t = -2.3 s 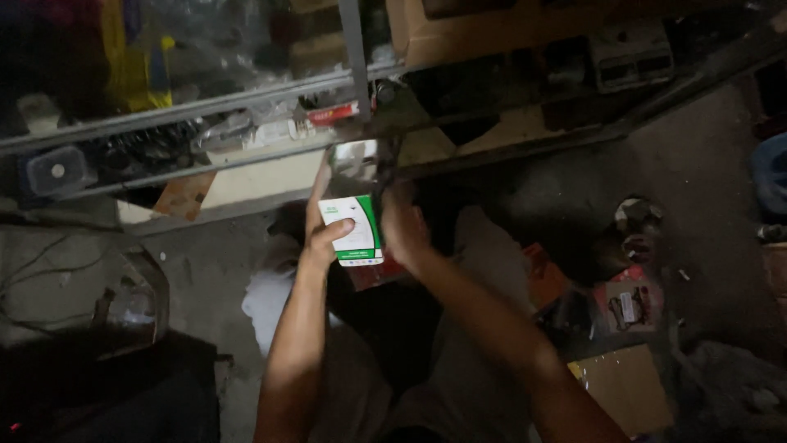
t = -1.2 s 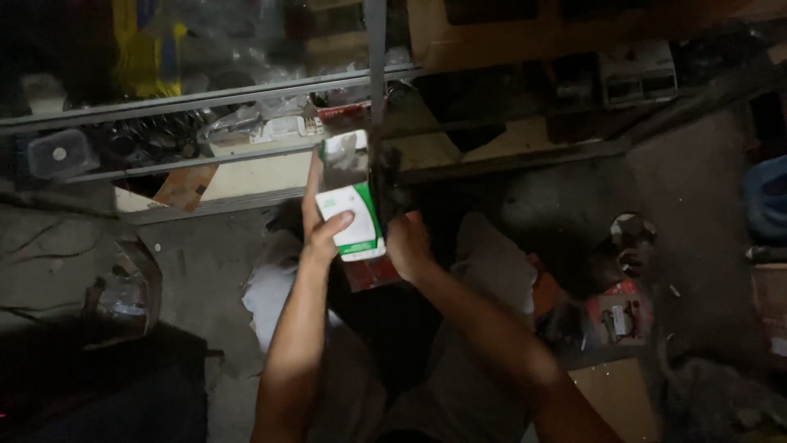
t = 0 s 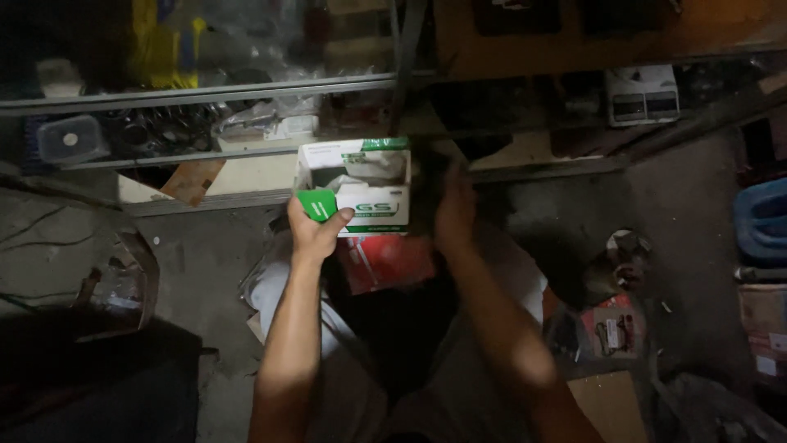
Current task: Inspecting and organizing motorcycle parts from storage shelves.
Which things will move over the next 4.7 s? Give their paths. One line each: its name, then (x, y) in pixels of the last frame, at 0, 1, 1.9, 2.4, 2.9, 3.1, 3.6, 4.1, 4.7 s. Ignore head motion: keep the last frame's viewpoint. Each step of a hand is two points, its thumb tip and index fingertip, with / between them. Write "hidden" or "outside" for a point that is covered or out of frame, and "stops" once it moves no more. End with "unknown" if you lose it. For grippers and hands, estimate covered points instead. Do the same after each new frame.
green and white GS battery box: (355, 187) (375, 198) (367, 182) (353, 170) (363, 166) (370, 176) (356, 188) (376, 186) (381, 180)
dark gray wiping cloth: (430, 185) (412, 178) (401, 179) (445, 180) (385, 231) (431, 184) (410, 198) (422, 202) (454, 215)
left hand: (350, 209)/(327, 185) (388, 223)/(365, 173) (384, 205)/(345, 154) (354, 179)/(323, 157) (352, 185)/(333, 166) (357, 189)/(343, 171) (345, 197)/(347, 183) (358, 204)/(354, 186) (383, 213)/(378, 210)
right hand: (454, 174)/(448, 169) (415, 178)/(406, 155) (404, 212)/(396, 191) (462, 166)/(451, 155) (375, 209)/(394, 183) (432, 180)/(402, 169) (394, 203)/(370, 199) (379, 220)/(383, 198) (476, 197)/(444, 193)

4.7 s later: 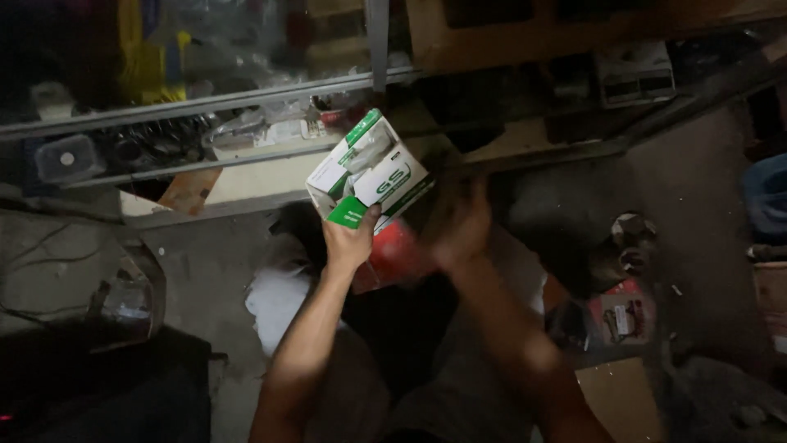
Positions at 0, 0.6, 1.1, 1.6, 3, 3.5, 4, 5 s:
green and white GS battery box: (370, 175) (377, 192) (378, 194) (328, 175) outside outside outside outside
dark gray wiping cloth: (448, 203) (444, 176) (401, 244) (399, 211) (377, 182) (367, 193) (465, 91) (451, 88)
left hand: (376, 208)/(371, 206) (372, 219)/(367, 212) (375, 222)/(372, 198) (341, 213)/(293, 188) outside outside outside outside
right hand: (469, 182)/(435, 182) (461, 161)/(428, 149) (397, 216)/(381, 205) (409, 196)/(388, 216) (398, 171)/(378, 172) (386, 173)/(367, 177) (454, 99)/(486, 69) (499, 32)/(502, 29)

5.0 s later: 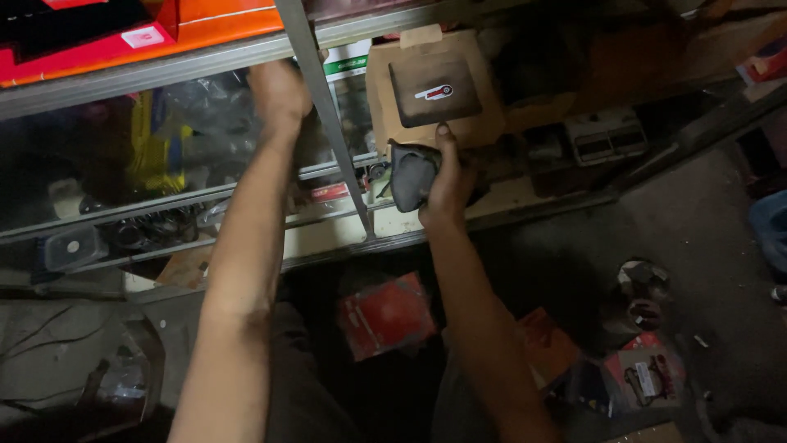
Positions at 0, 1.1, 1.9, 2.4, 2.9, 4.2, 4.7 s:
green and white GS battery box: (344, 59) (340, 67) (346, 97) hidden hidden hidden hidden
dark gray wiping cloth: (413, 175) (415, 182) (388, 282) (364, 293) (392, 297) (370, 280) (379, 279)
left hand: (323, 53)/(287, 39) (319, 81)/(274, 48) (371, 289)/(372, 273) (339, 288)/(346, 270) (378, 315)/(371, 275) (347, 284)/(336, 265) (338, 266)/(340, 266)
right hand: (444, 130)/(452, 125) (444, 150)/(446, 139) (404, 250)/(394, 248) (394, 285)/(385, 269) (400, 267)/(390, 260) (395, 268)/(397, 249) (395, 253)/(401, 235)

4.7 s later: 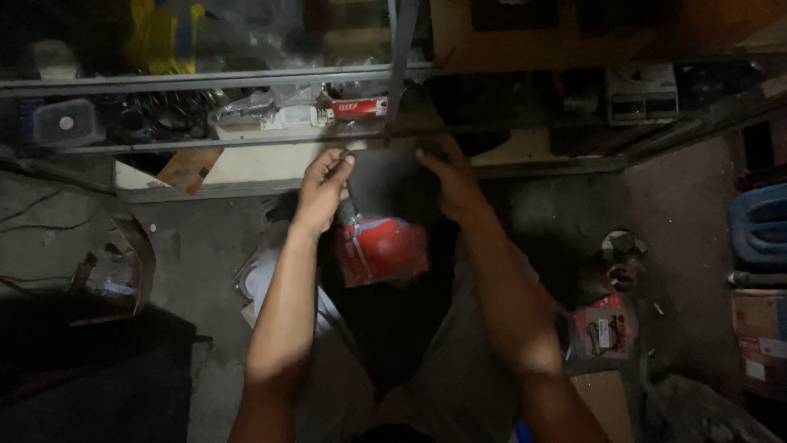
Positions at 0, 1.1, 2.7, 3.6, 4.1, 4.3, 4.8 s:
dark gray wiping cloth: (391, 182) (394, 185) (599, 252) (595, 276) (595, 227) (613, 230) (576, 245)
left hand: (351, 159)/(352, 161) (347, 179)/(349, 163) (425, 248)/(430, 214) unknown
right hand: (415, 158)/(422, 142) (444, 178)/(431, 169) (633, 239)/(616, 222) (609, 271)/(622, 274) (550, 229)/(560, 226) (546, 223)/(555, 219) (536, 213)/(540, 205)

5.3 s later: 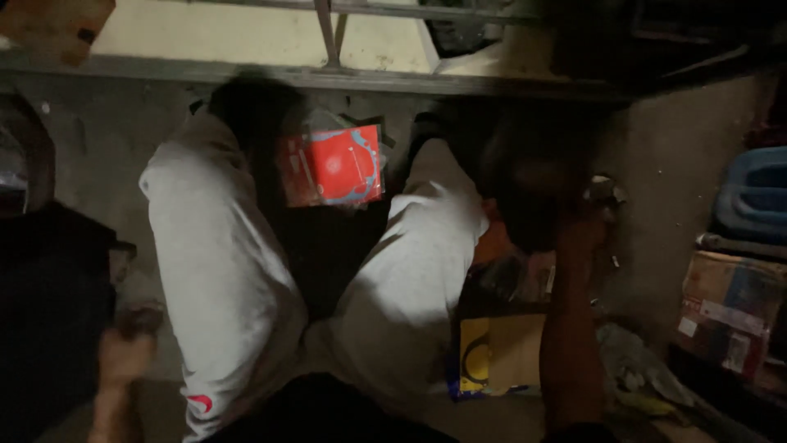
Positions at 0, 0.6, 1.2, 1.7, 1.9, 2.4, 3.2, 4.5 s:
dark gray wiping cloth: (541, 197) (490, 100) (527, 41) (397, 70) (439, 53) (411, 56) (437, 66) (413, 66)
tan cylindrical container of parts: (141, 320) (420, 93) (399, 81) (373, 58) (395, 89) (374, 66) (390, 80) (355, 55)
left hand: (149, 329)/(148, 331) (400, 157)/(390, 59) (403, 67)/(400, 25) (381, 47)/(380, 14) (404, 94)/(403, 73) (387, 68)/(365, 15) (380, 72)/(386, 45) (347, 41)/(323, 14)
right hand: (488, 151)/(492, 136) (464, 120)/(471, 102) (504, 40)/(512, 51) (389, 115)/(397, 68) (434, 84)/(449, 40) (405, 89)/(418, 47) (443, 73)/(445, 52) (415, 107)/(414, 83)

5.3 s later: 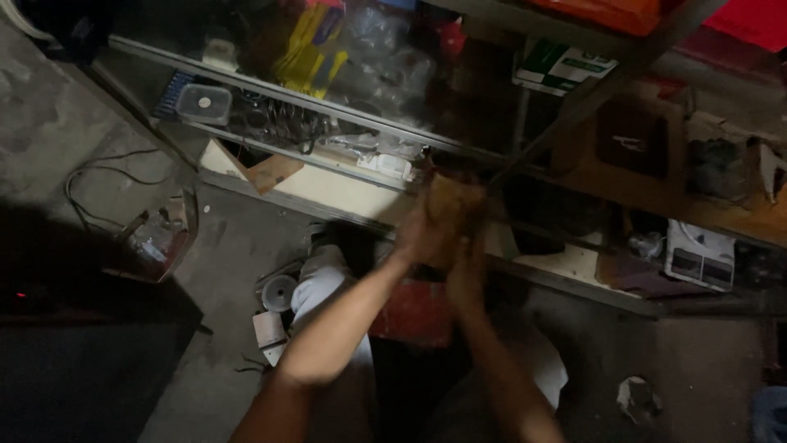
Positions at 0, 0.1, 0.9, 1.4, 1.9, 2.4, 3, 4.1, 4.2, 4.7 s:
dark gray wiping cloth: (475, 219) (463, 224) (510, 231) (482, 239) (514, 228) (490, 240) (500, 228) (440, 267) (460, 256) (493, 243)
tan cylindrical container of parts: (450, 213) (449, 209) (477, 231) (456, 230) (472, 262) (463, 235) (460, 254) (443, 203) (448, 209) (449, 218)
left hand: (457, 212)/(432, 185) (456, 200)/(434, 182) (492, 242)/(471, 194) (470, 226)/(448, 187) (468, 263)/(472, 215) (478, 232)/(470, 205) (462, 237)/(460, 221) (445, 201)/(425, 167) (451, 214)/(430, 174) (461, 227)/(433, 178)
right hand: (466, 241)/(475, 225) (458, 241)/(475, 223) (515, 243)/(505, 233) (478, 259)/(482, 247) (526, 242)/(499, 222) (489, 250)/(489, 228) (508, 243)/(483, 227) (478, 236)/(447, 221) (493, 235)/(458, 218) (529, 236)/(486, 214)

